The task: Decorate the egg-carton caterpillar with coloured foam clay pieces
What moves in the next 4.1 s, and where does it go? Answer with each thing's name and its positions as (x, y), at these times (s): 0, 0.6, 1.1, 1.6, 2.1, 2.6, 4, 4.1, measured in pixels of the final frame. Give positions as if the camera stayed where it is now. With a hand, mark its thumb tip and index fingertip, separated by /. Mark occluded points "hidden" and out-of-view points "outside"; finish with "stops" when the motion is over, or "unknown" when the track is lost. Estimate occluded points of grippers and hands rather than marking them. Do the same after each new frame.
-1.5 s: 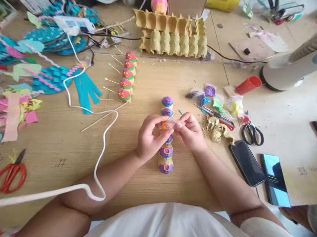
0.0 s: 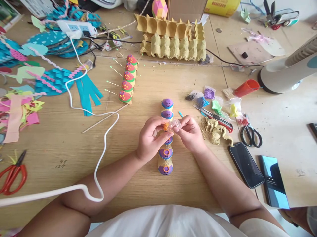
orange foam clay piece: (165, 127) (163, 124) (164, 119) (165, 122) (167, 125) (168, 128) (165, 124) (166, 125)
left hand: (172, 133)/(169, 122) (169, 129)/(167, 120) (165, 124)/(163, 116) (170, 126)/(167, 119) (169, 128)/(168, 122) (174, 135)/(171, 124) (167, 126)/(167, 125) (166, 128)/(169, 123)
right hand: (174, 129)/(181, 128) (174, 129)/(180, 129) (176, 126)/(181, 128) (174, 128)/(179, 129) (172, 132)/(174, 126) (174, 127)/(170, 134) (171, 132)/(168, 127) (172, 129)/(170, 127)

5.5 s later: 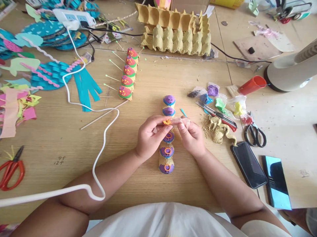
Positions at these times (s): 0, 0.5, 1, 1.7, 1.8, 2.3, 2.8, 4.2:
orange foam clay piece: (167, 122) (165, 124) (169, 128) (162, 120) (163, 120) (163, 122) (162, 123) (167, 126)
left hand: (172, 127)/(171, 119) (171, 127)/(169, 123) (174, 130)/(174, 125) (166, 122)/(167, 120) (166, 123)/(168, 119) (170, 125)/(168, 119) (171, 127)/(168, 121) (173, 129)/(172, 125)
right hand: (178, 124)/(170, 130) (175, 127)/(172, 129) (175, 125)/(176, 132) (181, 122)/(170, 126) (182, 122)/(172, 128) (182, 124)/(167, 125) (182, 126)/(166, 124) (196, 117)/(184, 129)

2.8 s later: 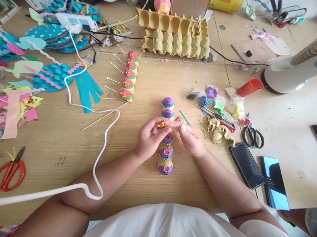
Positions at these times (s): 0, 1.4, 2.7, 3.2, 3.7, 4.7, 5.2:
orange foam clay piece: (161, 124) (167, 127) (159, 124) (163, 124) (173, 124) (168, 119) (172, 115)
small clear plastic bag: (176, 124) (185, 124) (207, 113) (211, 114) stops
left hand: (171, 128)/(167, 122) (172, 131)/(171, 126) (163, 121)/(163, 122) (166, 124)/(166, 123) (148, 127)/(175, 124) (144, 123)/(171, 117) (144, 123)/(173, 116)
right hand: (181, 127)/(165, 125) (194, 119)/(183, 130) (200, 110)/(199, 104) (177, 125)/(175, 122) (169, 134)/(173, 118) (172, 135)/(167, 116) (167, 132)/(171, 109)

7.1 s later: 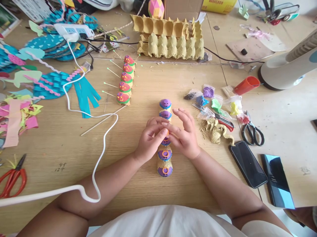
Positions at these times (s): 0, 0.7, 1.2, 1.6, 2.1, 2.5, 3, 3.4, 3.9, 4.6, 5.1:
orange foam clay piece: (167, 133) (169, 130) (168, 128) (167, 130) (173, 129) (175, 125) (175, 125) (171, 128) (174, 124) (174, 125) (171, 127)
left hand: (166, 129)/(171, 130) (167, 130)/(170, 131) (144, 126)/(172, 124) (149, 133)/(177, 125) (149, 135)/(177, 126) (149, 134)/(177, 128) (147, 131)/(176, 128) (143, 126)/(175, 127) stops
right hand: (165, 134)/(161, 124) (166, 134)/(165, 122) (171, 131)/(165, 123) (167, 135)/(162, 127) (170, 131)/(181, 105) (175, 126)/(185, 104) (176, 125)/(173, 118) (172, 130)/(169, 127) (176, 127)/(171, 122) (177, 129)/(169, 120) (174, 128)/(166, 122)

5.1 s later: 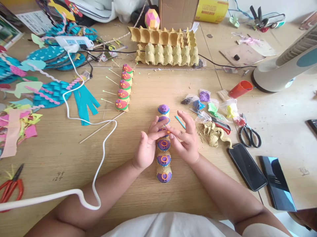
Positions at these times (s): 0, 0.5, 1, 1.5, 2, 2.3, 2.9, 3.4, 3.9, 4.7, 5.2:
orange foam clay piece: (168, 132) (170, 131) (170, 131) (170, 129) (171, 127) (169, 131) (170, 134) (171, 131) (172, 130) (173, 128) (170, 131)
left hand: (141, 131)/(171, 132) (141, 130)/(172, 132) (140, 129)/(171, 131) (142, 130)/(172, 131) (137, 127)/(169, 125) (137, 129)/(169, 125) (140, 129)/(172, 131) (139, 129)/(169, 129) (140, 128)/(171, 129) (141, 132)/(170, 127) (143, 134)/(172, 126)
right hand: (171, 133)/(163, 127) (171, 134)/(166, 128) (172, 132)/(166, 126) (172, 133)/(165, 124) (174, 129)/(169, 124) (168, 133)/(168, 131) (167, 134)/(168, 133) (171, 134)/(166, 126) (172, 130)/(172, 129) (173, 129)/(172, 130) (169, 133)/(171, 133)

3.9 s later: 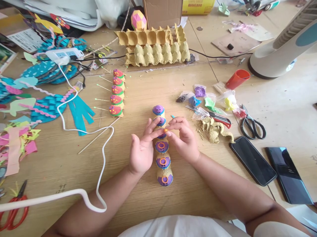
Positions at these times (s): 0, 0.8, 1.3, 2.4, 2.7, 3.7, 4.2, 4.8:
orange foam clay piece: (166, 131) (168, 128) (164, 133) (161, 138) (162, 137) (161, 139) (161, 135) (160, 134)
left hand: (132, 133)/(165, 130) (132, 137)/(164, 128) (134, 138)/(166, 127) (156, 137)/(156, 123) (157, 137)/(155, 123) (158, 138)/(153, 123) (161, 140)/(153, 123) (158, 136)/(149, 122)
right hand: (166, 131)/(166, 130) (168, 129)/(167, 131) (163, 135)/(165, 134) (159, 140)/(161, 137) (160, 140)/(161, 138) (166, 140)/(154, 139) (160, 139)/(159, 133) (164, 135)/(159, 131)

